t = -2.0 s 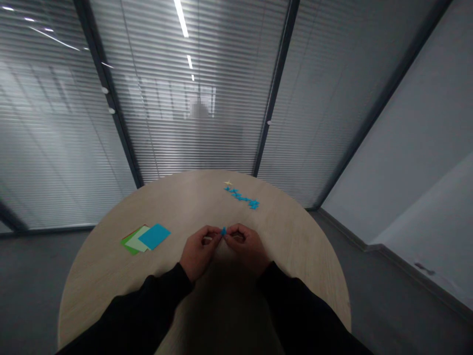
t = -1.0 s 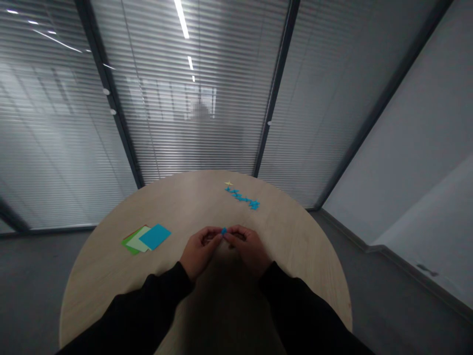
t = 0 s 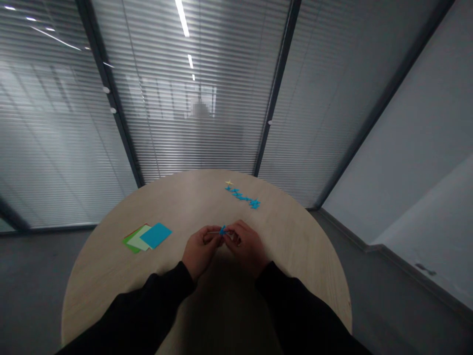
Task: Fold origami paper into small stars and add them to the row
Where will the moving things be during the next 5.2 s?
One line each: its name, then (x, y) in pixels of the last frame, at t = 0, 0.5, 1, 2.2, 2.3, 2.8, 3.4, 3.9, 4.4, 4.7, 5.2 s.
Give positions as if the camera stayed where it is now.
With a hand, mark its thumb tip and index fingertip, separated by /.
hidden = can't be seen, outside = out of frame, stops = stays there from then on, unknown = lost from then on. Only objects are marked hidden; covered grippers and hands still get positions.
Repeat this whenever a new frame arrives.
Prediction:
left hand: (224, 236)/(222, 232) (222, 230)/(223, 230) (223, 233)/(222, 232) (220, 233)/(221, 222) (220, 233)/(223, 227) (220, 233)/(222, 230) (222, 234)/(224, 230) (220, 233)/(222, 232) (223, 233)/(222, 236) (223, 231)/(223, 233) (223, 231)/(224, 231)

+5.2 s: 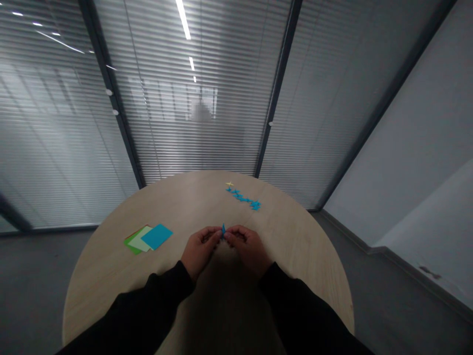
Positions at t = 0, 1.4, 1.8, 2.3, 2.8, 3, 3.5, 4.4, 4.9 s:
blue origami star: (223, 232) (224, 234) (225, 237) (227, 239) (224, 243) (223, 242) (222, 242) (222, 241) (225, 239)
left hand: (224, 232)/(224, 232) (224, 234)/(224, 233) (227, 239)/(227, 238) (229, 239)/(228, 242) (229, 239)/(227, 243) (226, 235)/(225, 239) stops

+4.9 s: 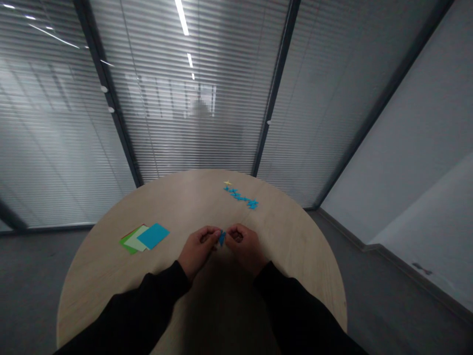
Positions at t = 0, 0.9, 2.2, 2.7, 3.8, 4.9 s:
blue origami star: (222, 239) (221, 237) (242, 208) (242, 205) stops
left hand: (223, 233)/(223, 235) (221, 238)/(221, 235) (220, 235)/(221, 232) (223, 240)/(227, 241) (216, 245)/(219, 230) (213, 243)/(216, 233)
right hand: (225, 236)/(227, 238) (224, 238)/(224, 234) (247, 207)/(246, 209) (247, 205)/(245, 207) (221, 245)/(223, 229) (221, 245)/(224, 228)

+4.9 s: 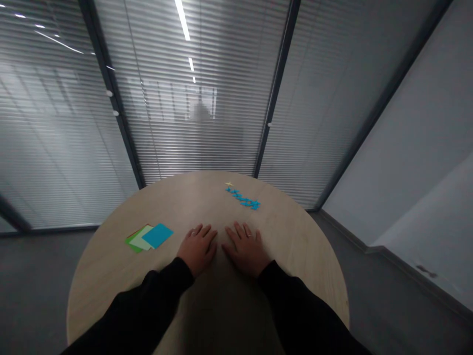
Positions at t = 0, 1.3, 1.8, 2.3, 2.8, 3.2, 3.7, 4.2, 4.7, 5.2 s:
blue square paper sheet: (157, 236) hidden (223, 231) (225, 227) (222, 233) stops
left hand: (215, 243)/(218, 233) (168, 230)/(166, 234) (213, 225)/(213, 229) (216, 229)/(214, 230) (219, 236)/(215, 218) (219, 235)/(219, 229) stops
right hand: (223, 245)/(227, 229) (221, 242)/(225, 227) (228, 232)/(227, 227) (229, 230)/(229, 232) (226, 236)/(229, 229) (226, 233)/(227, 234) stops

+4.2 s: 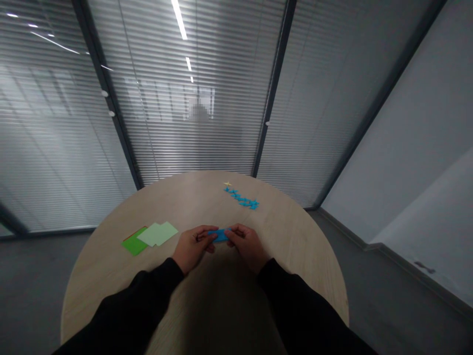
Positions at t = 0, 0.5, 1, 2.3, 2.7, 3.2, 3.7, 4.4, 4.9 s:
blue square paper sheet: (219, 236) (218, 234) (219, 234) (218, 244) (217, 237) (220, 234) (225, 227) (219, 232) (220, 233)
left hand: (217, 235)/(218, 230) (217, 235)/(218, 230) (217, 234)/(217, 229) (224, 247)/(223, 256) (223, 238)/(223, 249) (223, 239)/(221, 249) (222, 238)/(221, 230) (220, 238)/(216, 248) (221, 237)/(218, 247)
right hand: (224, 230)/(227, 235) (224, 231)/(227, 234) (225, 230)/(226, 234) (220, 237)/(220, 241) (219, 237)/(221, 246) (222, 233)/(225, 244) (230, 224)/(232, 235) (239, 217)/(235, 220) (227, 235)/(228, 228)

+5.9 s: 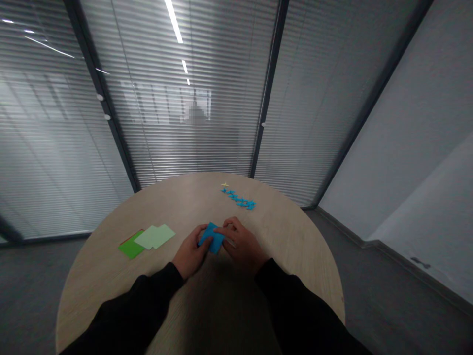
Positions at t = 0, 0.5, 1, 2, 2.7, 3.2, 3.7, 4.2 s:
left hand: (214, 235)/(213, 227) (207, 229)/(206, 214) (215, 237)/(212, 225) (215, 236)/(217, 230) (219, 242)/(219, 242) (222, 247)/(222, 255) stops
right hand: (224, 239)/(214, 231) (222, 236)/(216, 233) (221, 233)/(226, 230) (222, 230)/(223, 231) (219, 235)/(221, 236) (217, 239)/(218, 240) stops

